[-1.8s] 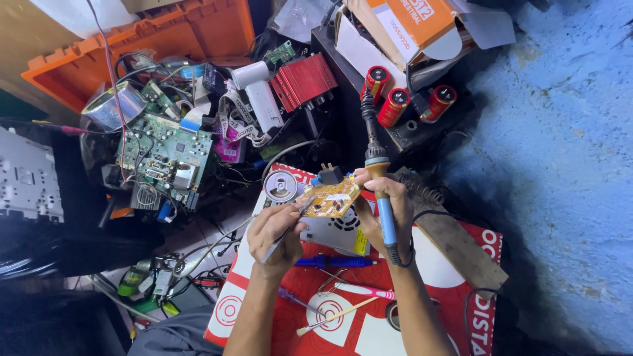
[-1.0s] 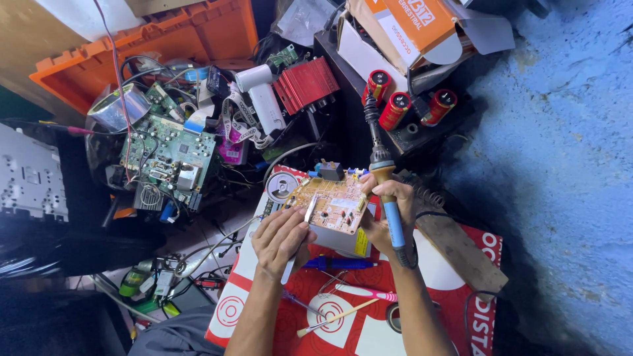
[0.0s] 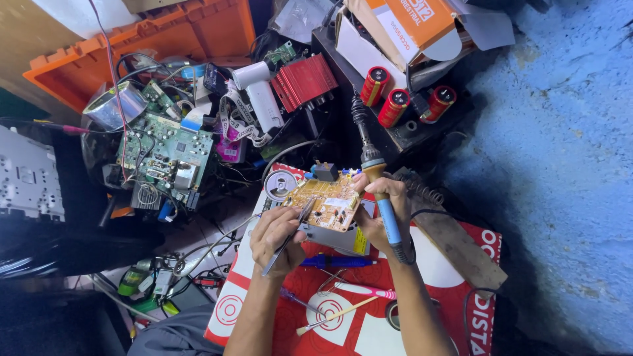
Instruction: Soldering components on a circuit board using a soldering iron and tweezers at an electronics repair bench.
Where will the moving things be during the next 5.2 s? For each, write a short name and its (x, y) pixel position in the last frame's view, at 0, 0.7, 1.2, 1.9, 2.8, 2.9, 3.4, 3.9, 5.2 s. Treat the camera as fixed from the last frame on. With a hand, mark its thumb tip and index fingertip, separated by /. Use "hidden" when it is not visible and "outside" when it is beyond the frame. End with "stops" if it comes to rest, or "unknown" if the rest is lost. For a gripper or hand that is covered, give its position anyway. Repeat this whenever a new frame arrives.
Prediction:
blue-handled soldering iron: (375, 170) (372, 171) (370, 172) (370, 172) (355, 169) stops
metal tweezers: (289, 237) (287, 237) (294, 238) (269, 214) (269, 194) (269, 195) (268, 199) (270, 198) (270, 203)
left hand: (308, 241)/(298, 226) (305, 236)/(296, 222) (311, 232)/(304, 222) (288, 209)/(290, 211) (281, 191)/(284, 197) (283, 193)/(287, 196) (283, 196)/(290, 196) (283, 198)/(289, 198) (283, 204)/(287, 202)
right hand: (349, 198)/(367, 191) (341, 199)/(360, 187) (341, 196)/(359, 192) (337, 196)/(358, 194) (327, 194)/(343, 186) (327, 194)/(342, 184) stops

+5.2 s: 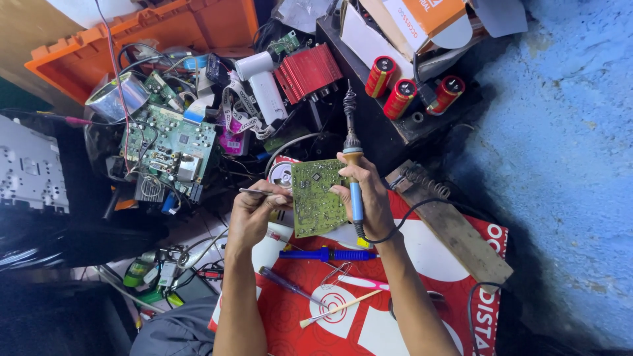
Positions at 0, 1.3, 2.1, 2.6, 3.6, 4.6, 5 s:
blue-handled soldering iron: (353, 157) (350, 158) (354, 157) (353, 157) (352, 157) (375, 159) (368, 170)
right hand: (330, 185)/(340, 173) (327, 186)/(335, 174) (328, 186)/(339, 173) (330, 185)/(340, 174) (331, 186)/(341, 175) (344, 183)/(370, 177) (336, 192)/(361, 192)

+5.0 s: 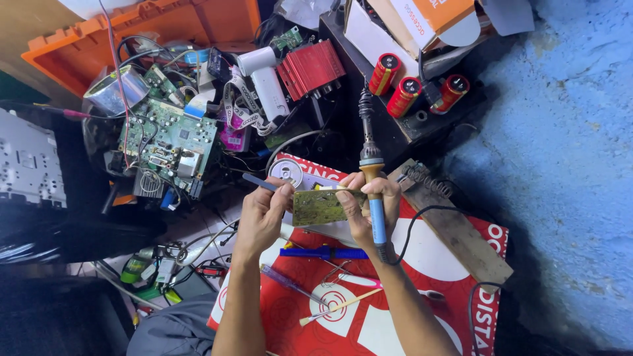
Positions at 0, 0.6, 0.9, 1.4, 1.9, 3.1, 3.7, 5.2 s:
tan and green circuit board: (324, 207) (325, 212) (331, 200) (328, 202) (324, 198) (332, 201) (346, 212) (351, 217)
blue-handled soldering iron: (372, 169) (369, 170) (384, 157) (380, 160) (391, 154) (391, 156) (391, 153) (381, 153)
metal tweezers: (274, 188) (273, 189) (269, 188) (278, 203) (315, 210) (296, 254) (268, 226) (282, 209)
left hand: (289, 186)/(296, 194) (284, 186)/(294, 193) (278, 183)/(289, 189) (308, 206)/(302, 196) (318, 225)/(327, 222) (317, 247)/(307, 233) (281, 213)/(290, 206) (294, 208)/(301, 211)
right hand: (339, 190)/(365, 191) (337, 192)/(360, 193) (352, 175)/(378, 174) (344, 182)/(374, 180) (364, 187)/(389, 172) (337, 234)/(387, 174) (386, 235)/(400, 173) (397, 221)/(388, 164)

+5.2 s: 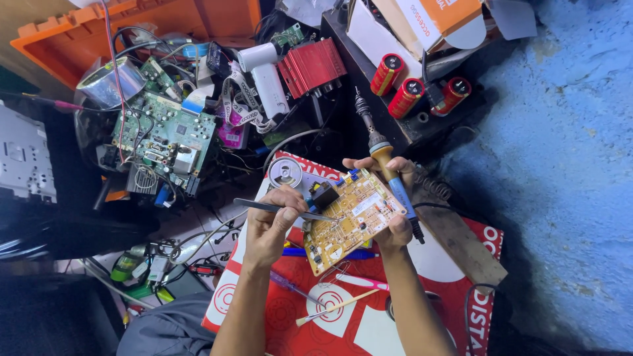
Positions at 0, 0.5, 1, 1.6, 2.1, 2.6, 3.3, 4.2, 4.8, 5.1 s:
tan and green circuit board: (351, 219) (343, 216) (350, 216) (359, 215) (363, 214) (362, 215) (375, 229) (356, 224) (349, 227) (350, 227)
metal tweezers: (282, 210) (256, 208) (276, 246) (318, 259) (320, 255) (317, 253) (262, 278) (277, 256) (293, 251) (294, 250)
left hand: (294, 208)/(301, 211) (257, 202)/(282, 209) (290, 235)/(306, 218) (345, 270)/(336, 224) (349, 268)/(342, 220) (348, 266)/(341, 221) (287, 309)/(285, 238) (315, 226)/(299, 212) (332, 226)/(309, 217) (332, 224)/(309, 216)
right hand: (398, 224)/(389, 166) (371, 243)/(393, 176) (384, 238)/(396, 174) (406, 232)/(397, 166) (402, 225)/(402, 170) (401, 225)/(401, 169) (446, 211)/(397, 165) (406, 242)/(400, 169) (387, 249)/(385, 175) (392, 249)/(385, 175)

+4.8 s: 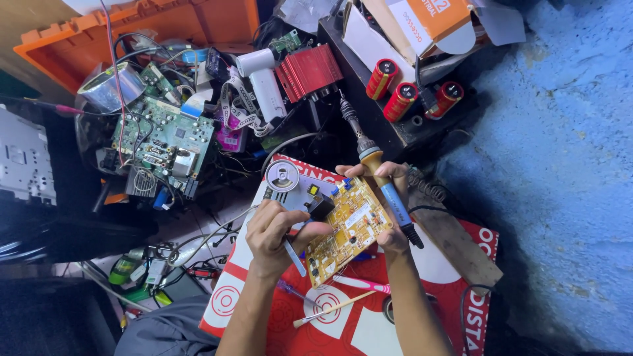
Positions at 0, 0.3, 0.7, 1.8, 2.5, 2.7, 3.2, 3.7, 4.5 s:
tan and green circuit board: (346, 227) (347, 227) (350, 227) (356, 224) (361, 223) (361, 224) (366, 222) (374, 227) (354, 209)
blue-handled soldering iron: (373, 159) (372, 159) (376, 158) (384, 156) (383, 158) (383, 159) (389, 158) (384, 156) (384, 151)
metal tweezers: (291, 251) (292, 250) (287, 249) (265, 267) (320, 302) (326, 299) (352, 296) (380, 301) (327, 287)
left hand: (329, 226)/(306, 217) (329, 224)/(307, 216) (328, 228)/(310, 216) (295, 246)/(282, 235) (338, 303)/(333, 287) (336, 299)/(337, 288) (369, 277)/(373, 280) (391, 297)/(387, 285) (344, 263)/(339, 250)
right hand: (383, 248)/(381, 176) (388, 249)/(381, 176) (390, 247)/(384, 174) (395, 242)/(394, 174) (403, 232)/(395, 176) (401, 234)/(395, 179) (409, 234)/(402, 176) (424, 225)/(403, 169) (388, 213)/(389, 164)

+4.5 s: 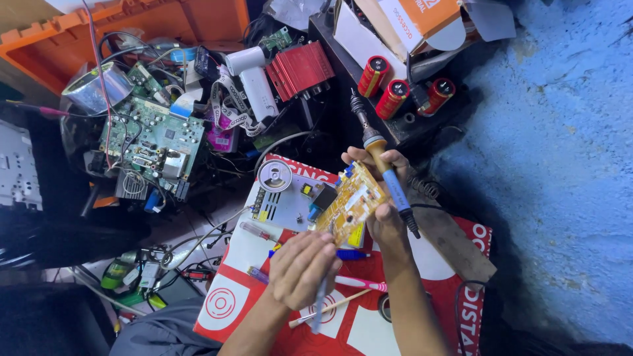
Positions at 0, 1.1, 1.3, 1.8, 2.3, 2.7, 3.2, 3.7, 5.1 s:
tan and green circuit board: (348, 208) (303, 181) (307, 181) (315, 180) (309, 182) (300, 184) (311, 192) (311, 192) (305, 200)
blue-handled soldering iron: (377, 149) (374, 151) (375, 149) (381, 149) (379, 149) (387, 160) (390, 190) (381, 236) (341, 184)
metal tweezers: (322, 287) (237, 192) (241, 193) (248, 192) (243, 190) (234, 191) (254, 190) stops
left hand: (339, 262)/(334, 249) (251, 184)/(256, 186) (256, 184)/(261, 188) (263, 183)/(273, 185) (256, 183)/(265, 185) (249, 183)/(259, 188) (274, 186)/(279, 191) (278, 187)/(286, 196) (272, 188)/(276, 189)
right hand: (382, 212)/(382, 162) (341, 184)/(371, 159) (340, 182)/(371, 161) (348, 180)/(380, 158) (344, 184)/(377, 160) (384, 183)/(381, 175) (411, 198)/(404, 188) (395, 253)/(389, 238) (305, 240)/(332, 195)

